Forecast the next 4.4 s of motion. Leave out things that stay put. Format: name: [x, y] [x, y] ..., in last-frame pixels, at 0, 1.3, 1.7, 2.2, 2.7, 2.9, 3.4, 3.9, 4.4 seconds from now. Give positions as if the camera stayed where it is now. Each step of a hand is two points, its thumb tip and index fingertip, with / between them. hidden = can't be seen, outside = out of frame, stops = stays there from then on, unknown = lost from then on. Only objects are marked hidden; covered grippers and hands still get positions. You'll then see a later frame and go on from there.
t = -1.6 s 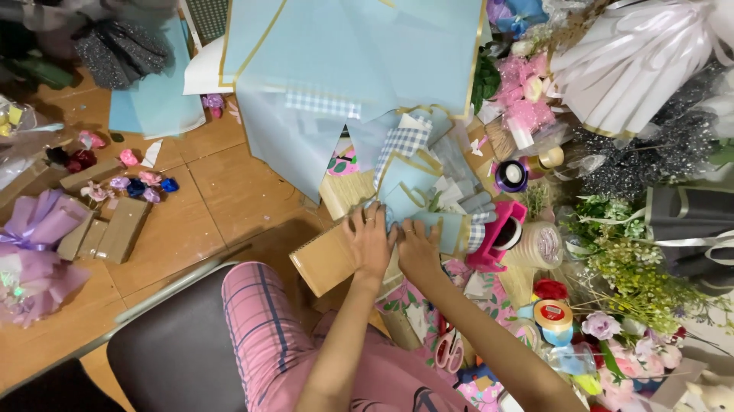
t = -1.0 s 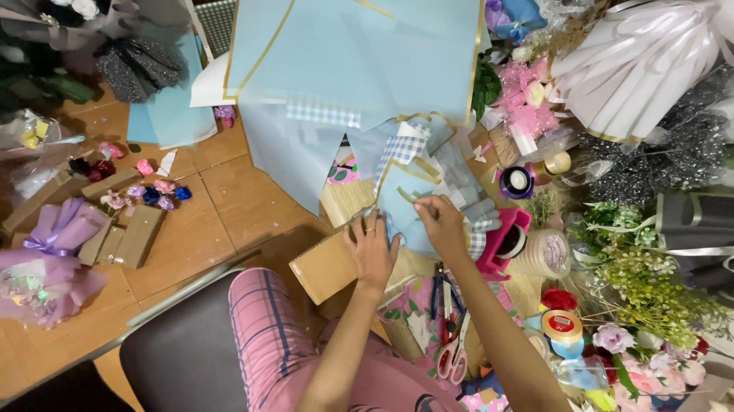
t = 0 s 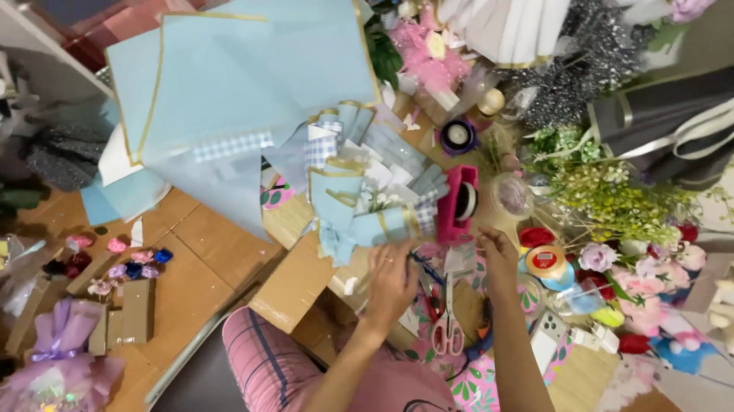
strip of clear tape: hidden [465, 298] [466, 303] [478, 304] [381, 267] [348, 254] [336, 235] stops
left hand: [413, 259]/[418, 240] [449, 245]/[448, 235] [466, 241]/[465, 254] [488, 256]/[486, 253] [357, 249]/[343, 224] [338, 241]/[313, 215] [311, 220]/[289, 202] [309, 213]/[291, 205] [309, 209]/[296, 206]
right hand: [483, 237]/[481, 228] [469, 364]/[466, 343] [463, 356]/[460, 342] [470, 344]/[462, 340] [406, 292]/[402, 294] [373, 274]/[367, 275] [359, 249]/[352, 255] [357, 248]/[353, 254] [363, 253]/[366, 257]

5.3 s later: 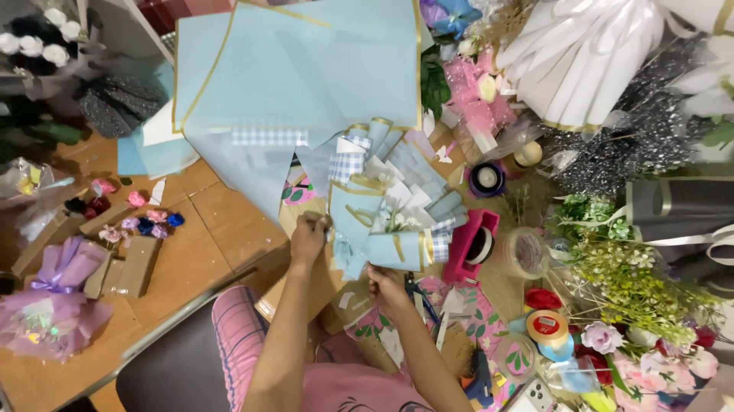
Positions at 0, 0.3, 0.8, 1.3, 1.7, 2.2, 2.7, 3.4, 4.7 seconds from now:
blue paper-wrapped bouquet with cardboard base: [378, 220] [387, 236] [254, 186] [162, 207] [244, 210] [302, 200] [298, 213] [306, 233] [264, 247]
left hand: [325, 218]/[317, 219] [316, 241]/[318, 242] [199, 227]/[207, 217] [123, 272]/[123, 252] [148, 285]/[153, 275] [147, 314]/[154, 302] [220, 273]/[228, 267] [253, 288]/[264, 296] [255, 295]/[267, 270]
right hand: [367, 265]/[367, 267] [380, 297]/[388, 307] [338, 244]/[346, 247] [261, 262]/[280, 259] [308, 257]/[312, 261] [331, 263]/[337, 264] [346, 270]/[353, 267] [332, 291]/[340, 284] [309, 321]/[293, 275]

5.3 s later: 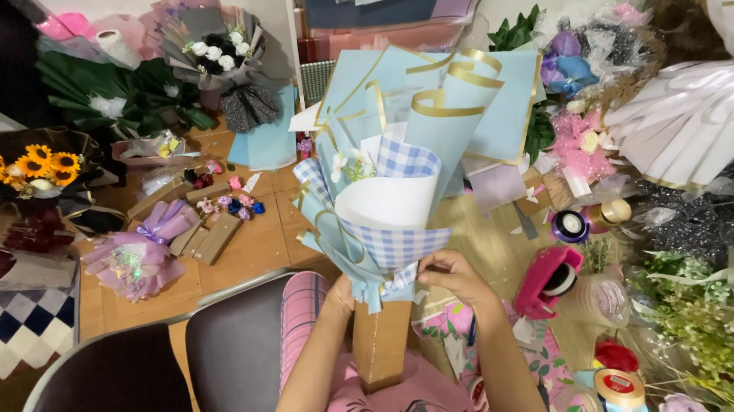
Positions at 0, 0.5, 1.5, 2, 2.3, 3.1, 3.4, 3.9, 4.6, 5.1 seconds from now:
blue paper-wrapped bouquet with cardboard base: [388, 217] [379, 216] [390, 222] [385, 196] [383, 207] [370, 209] [376, 210] [394, 224] [514, 234] [505, 231]
left hand: [340, 268]/[350, 266] [364, 265]/[376, 264] [367, 256]/[378, 255] [387, 249]/[357, 231] [390, 263]/[358, 238] [352, 264]/[340, 247] [365, 293]/[350, 274] [379, 322]/[364, 295] [352, 292]/[354, 285] [311, 285]/[317, 281]
right hand: [417, 279]/[417, 270] [432, 282]/[435, 284] [410, 260]/[409, 239] [410, 262]/[414, 239] [387, 260]/[408, 243] [376, 256]/[376, 245] [386, 266]/[387, 289] [401, 319]/[405, 299] [465, 280]/[465, 275] [430, 277]/[431, 261]

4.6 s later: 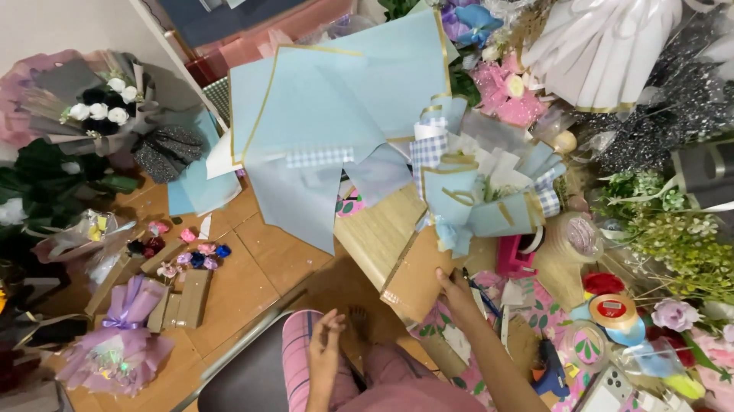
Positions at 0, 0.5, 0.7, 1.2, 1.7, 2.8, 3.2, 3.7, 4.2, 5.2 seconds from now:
small light blue paper rectangle with gold edge: hidden hidden hidden [373, 157] [373, 157] [377, 171] [370, 175] [394, 250] [406, 301] [403, 302]
left hand: [334, 323]/[335, 311] [292, 330]/[297, 321] [282, 324]/[287, 317] [253, 309]/[257, 302] [247, 294]/[251, 287] [348, 219]/[325, 174] [343, 221]/[322, 177] [344, 210]/[345, 178] [359, 274]/[369, 265] [349, 286]/[352, 283]
right hand: [439, 269]/[439, 260] [405, 278]/[401, 261] [371, 236]/[366, 226] [358, 160]/[357, 147] [335, 164]/[334, 158] [379, 176]/[381, 187] [381, 192]/[391, 198] [414, 273]/[419, 268] [425, 311]/[420, 302] [462, 305]/[466, 307]

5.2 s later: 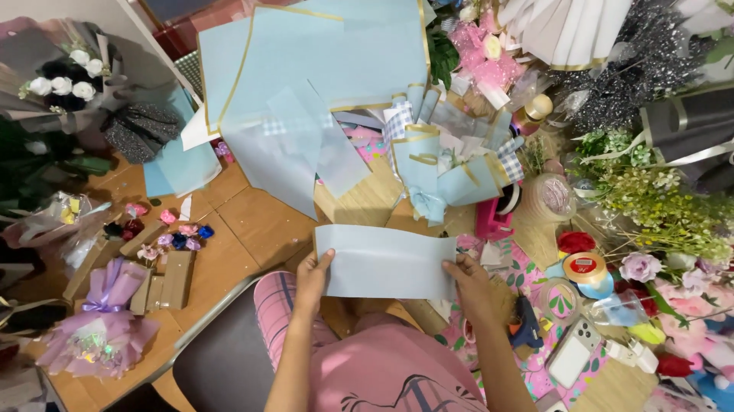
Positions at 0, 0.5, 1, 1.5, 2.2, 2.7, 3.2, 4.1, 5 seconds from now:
small light blue paper rectangle with gold edge: [385, 263] [325, 256] [220, 282] [237, 261] [241, 238] [290, 220] [229, 283] [349, 271] [352, 202]
translucent light blue paper offcut: [328, 147] [328, 147] [328, 147] [328, 147] [328, 147] [310, 168] [336, 199] [401, 277] [357, 223]
large light blue wrapping sheet with gold border: [338, 57] [338, 57] [338, 57] [341, 54] [334, 38] [335, 51] stops
left hand: [331, 250]/[335, 247] [268, 280]/[276, 279] [204, 328]/[199, 323] [232, 266]/[235, 260] [233, 249]/[235, 240] [294, 227]/[300, 227] [220, 300]/[224, 291] [344, 261]/[334, 274] [244, 64]/[250, 69]
right hand: [442, 263]/[446, 265] [392, 222]/[388, 221] [328, 152]/[355, 124] [362, 99]/[365, 105] [355, 52]/[387, 42] [320, 188]/[329, 148] [340, 187]/[342, 179] [412, 255]/[394, 232] [374, 196]/[383, 193]

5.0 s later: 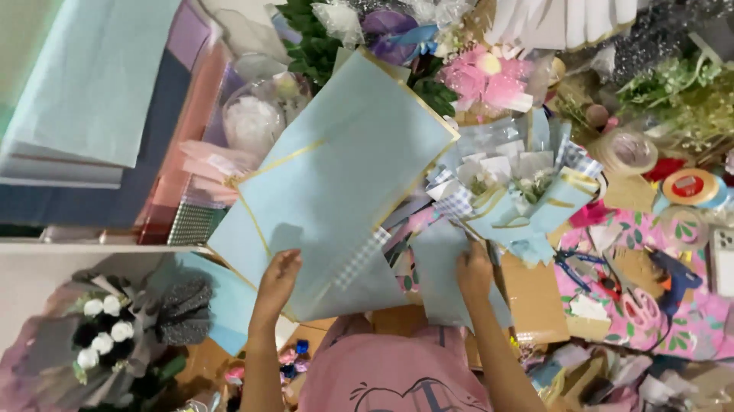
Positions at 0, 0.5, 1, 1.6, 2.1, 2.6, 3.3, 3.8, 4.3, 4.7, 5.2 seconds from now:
small light blue paper rectangle with gold edge: [450, 272] [425, 294] [366, 295] [379, 260] [343, 268] [368, 215] [366, 224] [368, 261] [353, 166] [338, 253] [345, 240]
translucent light blue paper offcut: [470, 288] [441, 328] [400, 304] [368, 247] [358, 288] [374, 199] [371, 195] [376, 234] [373, 220] [371, 208] [372, 205]
cut light blue wrapping sheet with gold border: [315, 235] [307, 229] [292, 235] [307, 239] [288, 229] [330, 214] [339, 181] [328, 223] [313, 178] [323, 181] [324, 173]
large light blue wrapping sheet with gold border: [350, 166] [350, 166] [350, 166] [342, 169] [348, 164] [347, 168] [326, 198] [339, 170] [314, 209] [323, 195] [319, 203]
left hand: [298, 257]/[298, 250] [248, 202]/[227, 179] [241, 209]/[235, 227] [252, 223]/[248, 223] [212, 205]/[251, 210] [267, 217]/[256, 203] [263, 204]/[253, 204] [259, 195]/[249, 204] [261, 183]/[255, 197] [270, 196]/[257, 194] [254, 185]/[263, 174]
right hand: [465, 254]/[470, 245] [443, 277]/[442, 267] [372, 269]/[378, 259] [403, 244]/[406, 240] [358, 272]/[359, 260] [391, 209]/[395, 201] [380, 218]/[389, 213] [372, 241]/[381, 231] [368, 183]/[383, 163] [365, 237]/[365, 231] [368, 236]/[369, 232]

